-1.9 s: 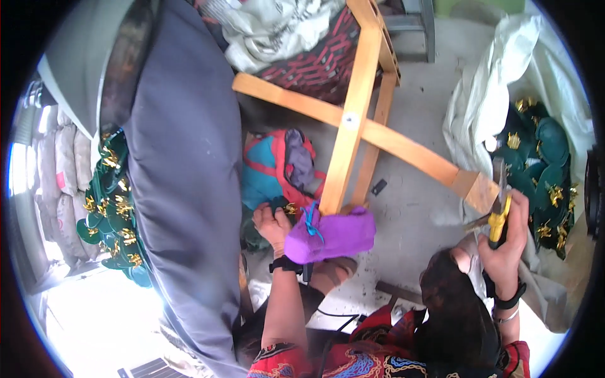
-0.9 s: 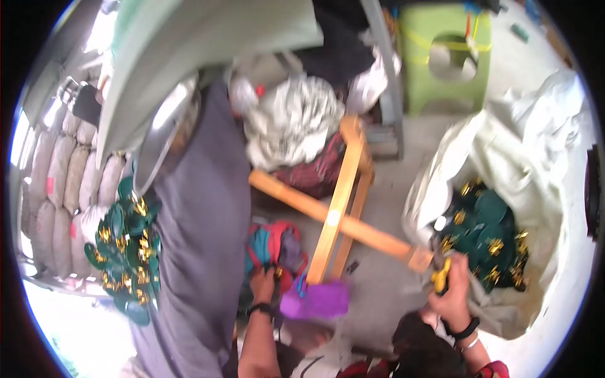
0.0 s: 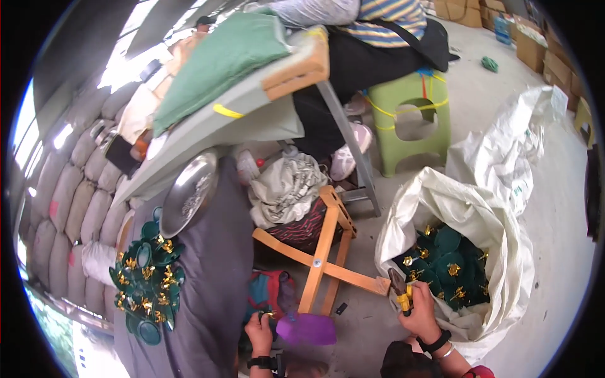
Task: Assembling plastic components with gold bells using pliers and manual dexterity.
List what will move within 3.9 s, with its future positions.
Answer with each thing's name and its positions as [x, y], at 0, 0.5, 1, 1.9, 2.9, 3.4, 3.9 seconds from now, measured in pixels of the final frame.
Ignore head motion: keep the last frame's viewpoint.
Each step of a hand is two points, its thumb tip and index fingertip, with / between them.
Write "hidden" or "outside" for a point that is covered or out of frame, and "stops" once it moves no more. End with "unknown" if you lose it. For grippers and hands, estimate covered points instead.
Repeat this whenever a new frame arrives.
yellow-handled pliers: [402, 294] [407, 281] [416, 280] [441, 276] [264, 321] [265, 344] [255, 318]
short wooden stick: hidden hidden hidden [408, 301] [262, 335] [280, 311] [295, 292]
green disc with gold bell: [266, 316] [251, 325] hidden [185, 286] [300, 310] [301, 326] [303, 312]
left hand: [266, 315]/[266, 316] [251, 335]/[240, 326] unknown
right hand: [402, 312]/[410, 289] [405, 299]/[411, 285] [406, 310]/[409, 294] [429, 302]/[428, 269] [282, 337]/[255, 315] [285, 352]/[259, 337] [284, 339]/[254, 312]

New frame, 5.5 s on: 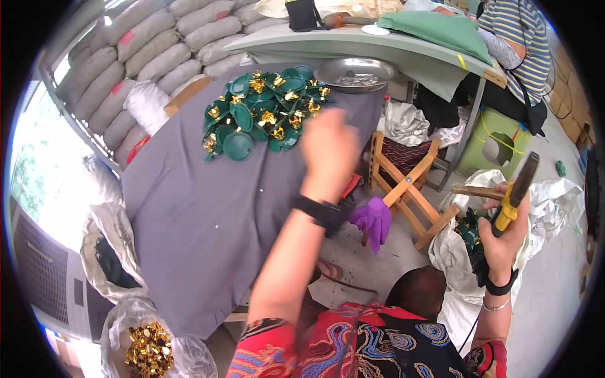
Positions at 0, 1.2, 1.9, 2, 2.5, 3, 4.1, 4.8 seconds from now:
yellow-handled pliers: [510, 200] [411, 176] [446, 115] [453, 142] [405, 193] [546, 217] [459, 172] [405, 172]
short wooden stick: [475, 192] [392, 186] [388, 189] [388, 189] [441, 195] [512, 206] [430, 180] [385, 181]
green disc with gold bell: [268, 119] [268, 119] [268, 119] [268, 119] [268, 119] [268, 119] [262, 156] [377, 202]
left hand: [349, 133]/[341, 116] [372, 220]/[382, 204] [384, 202]/[380, 192] [386, 201]/[381, 191] [398, 210]/[396, 197] [431, 166]/[423, 143] [263, 159]/[249, 158] [378, 209]/[375, 195]
right hand: [488, 219]/[507, 182] [410, 199]/[411, 166] [430, 153]/[432, 111] [438, 170]/[440, 134] [412, 206]/[412, 174] [524, 229]/[541, 197] [452, 195]/[455, 163] [407, 191]/[406, 160]

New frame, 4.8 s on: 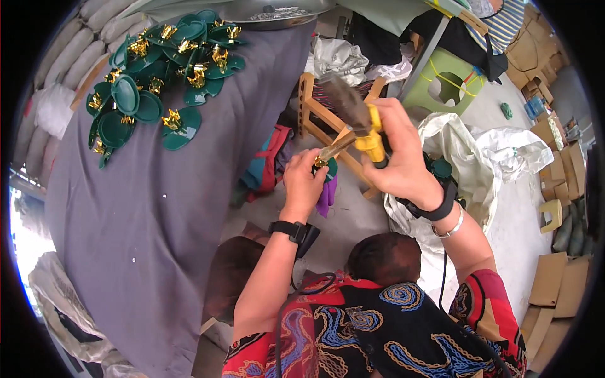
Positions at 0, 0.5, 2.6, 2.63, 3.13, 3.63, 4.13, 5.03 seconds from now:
yellow-handled pliers: [366, 130] [334, 133] [361, 142] [355, 142] [332, 136] [466, 51] [322, 135] [465, 165]
short wooden stick: [337, 146] [327, 157] [340, 158] [337, 159] [323, 157] [336, 140] [361, 140] [433, 146]
green disc with gold bell: [179, 126] [179, 126] [324, 166] [325, 166] [326, 167] [328, 170] hidden hidden
left hand: [322, 170]/[316, 154] [332, 168]/[325, 158] [326, 169]/[320, 153] [326, 170]/[320, 153] [329, 171]/[320, 152] [331, 164]/[324, 151] [324, 168]/[321, 161] [170, 89]/[142, 84]
right hand: [369, 156]/[367, 116] [351, 152]/[344, 108] [374, 165]/[372, 124] [368, 166]/[364, 126] [343, 160]/[338, 123] [425, 95]/[432, 41] [339, 160]/[338, 130] [450, 177]/[467, 147]

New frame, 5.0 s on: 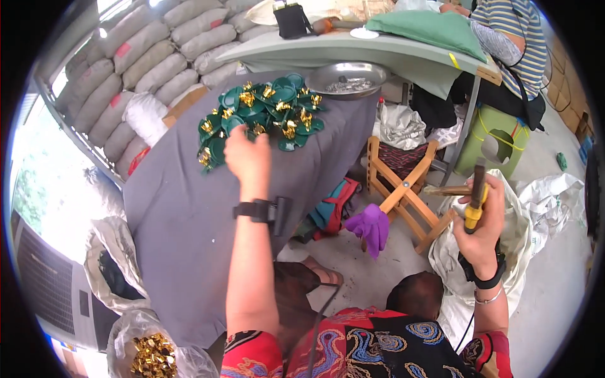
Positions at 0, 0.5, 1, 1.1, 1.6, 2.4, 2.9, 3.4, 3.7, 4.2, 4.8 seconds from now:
yellow-handled pliers: [475, 205] [470, 212] [410, 183] [398, 189] [371, 194] [353, 192] [527, 205] [463, 199] [467, 187] [396, 186] [407, 157]
short wooden stick: [448, 191] [446, 202] [392, 194] [382, 200] hidden hidden [496, 186] [429, 193] [434, 187] [380, 201] [392, 197]
green disc with gold bell: hidden [208, 129] [370, 214] [372, 215] hidden hidden hidden hidden hidden hidden hidden
green disc with gold bell: hidden [248, 164] [248, 164] [248, 164] [248, 164] [248, 164] [248, 164] [228, 153] [299, 153] [374, 213] [375, 213]
left hand: [267, 135]/[246, 126] [218, 139]/[214, 130] [363, 208]/[361, 204] [365, 210]/[364, 207] [382, 214]/[382, 204] [378, 214]/[379, 205] [453, 187]/[445, 166] [240, 167]/[230, 161] [291, 156]/[289, 145] [377, 219]/[369, 192] [382, 215]/[378, 206]
right hand: [464, 217]/[475, 189] [460, 226]/[471, 193] [410, 205]/[411, 172] [400, 209]/[400, 177] [382, 208]/[377, 181] [373, 212]/[372, 184] [504, 211]/[526, 175] [448, 213]/[459, 178] [448, 208]/[461, 171] [397, 206]/[398, 174] [409, 180]/[406, 142]

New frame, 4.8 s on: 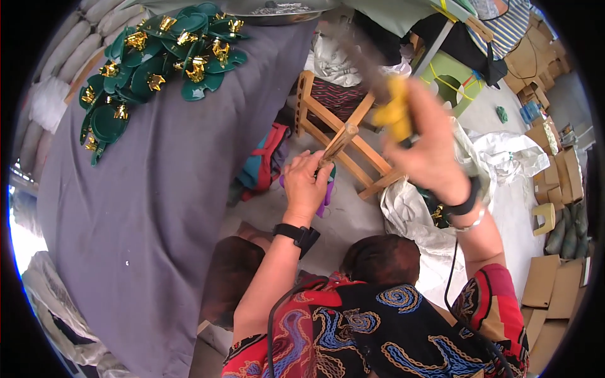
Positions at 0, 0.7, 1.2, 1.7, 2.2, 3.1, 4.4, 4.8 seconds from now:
yellow-handled pliers: [388, 99] [314, 146] [527, 175] [469, 162] [445, 166] [442, 161] [449, 152] [365, 134]
short wooden stick: [338, 144] [413, 143] [491, 149] [415, 149] [418, 164] [401, 163] [401, 166] [340, 153]
green disc with gold bell: hidden hidden hidden hidden hidden hidden [304, 149] [318, 164]
left hand: [328, 166]/[321, 155] [314, 169]/[315, 156] [420, 143]/[400, 98] [102, 110]/[86, 112] [83, 86]/[87, 92] [94, 95]/[101, 109] [303, 170]/[312, 155] [311, 184]/[324, 166]
right hand: [387, 131]/[391, 79] [337, 172]/[335, 133] [501, 181]/[529, 148] [450, 179]/[470, 138] [437, 186]/[453, 159] [430, 184]/[442, 150] [427, 180]/[440, 142] [369, 160]/[376, 123]

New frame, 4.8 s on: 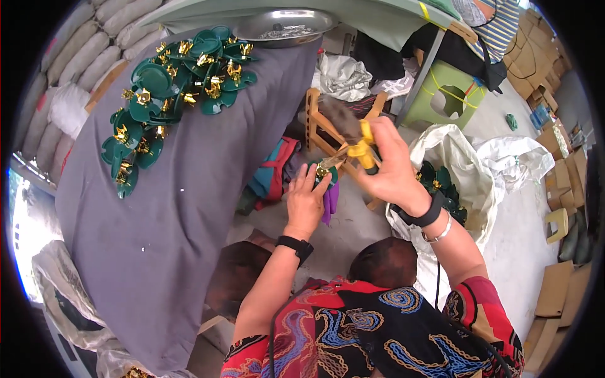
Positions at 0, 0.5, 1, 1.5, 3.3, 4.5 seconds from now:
yellow-handled pliers: [357, 140] [318, 154] [429, 94] [299, 171] [413, 132] [459, 46]
short wooden stick: [336, 158] [335, 150] [334, 145] hidden [370, 137] [328, 150]
green disc with gold bell: [125, 133] [125, 133] [125, 133] hidden [285, 150] [330, 178]
left hand: [317, 191]/[329, 174] [328, 180]/[321, 174] [331, 164]/[323, 153] [326, 178]/[323, 166] [267, 141]/[269, 146] [329, 164]/[326, 161]
right hand: [362, 164]/[365, 130] [337, 170]/[329, 140] [399, 130]/[394, 82] [323, 185]/[320, 161] [400, 163]/[403, 120] [412, 98]/[414, 48]

